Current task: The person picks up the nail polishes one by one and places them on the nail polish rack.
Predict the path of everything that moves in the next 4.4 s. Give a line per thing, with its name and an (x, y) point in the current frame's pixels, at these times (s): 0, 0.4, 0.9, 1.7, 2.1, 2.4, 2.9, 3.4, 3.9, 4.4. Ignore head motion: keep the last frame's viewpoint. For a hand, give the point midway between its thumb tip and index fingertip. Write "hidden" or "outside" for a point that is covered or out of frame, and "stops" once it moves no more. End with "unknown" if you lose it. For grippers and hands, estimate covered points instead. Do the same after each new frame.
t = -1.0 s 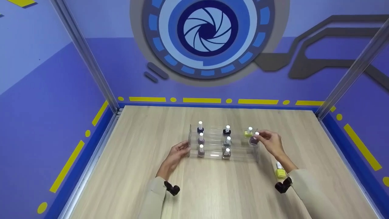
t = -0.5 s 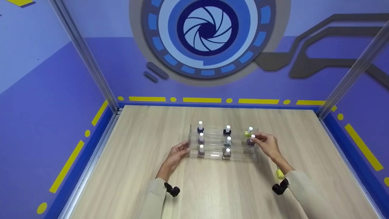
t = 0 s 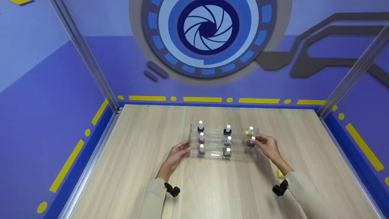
yellow nail polish bottle with white cap: (280, 173) (280, 173) (280, 173) (280, 173) (280, 172) (280, 169) (278, 161) (277, 157) (277, 152) (273, 149)
right hand: (253, 141) (252, 142) (261, 138) (282, 165) (279, 170) (279, 166) (278, 157) (279, 153) (278, 147) (275, 145)

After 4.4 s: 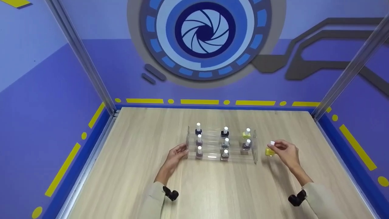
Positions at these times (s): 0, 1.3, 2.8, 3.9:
yellow nail polish bottle with white cap: (270, 150) (260, 150) (248, 155) (246, 157)
right hand: (272, 147) (261, 148) (251, 155) (249, 155)

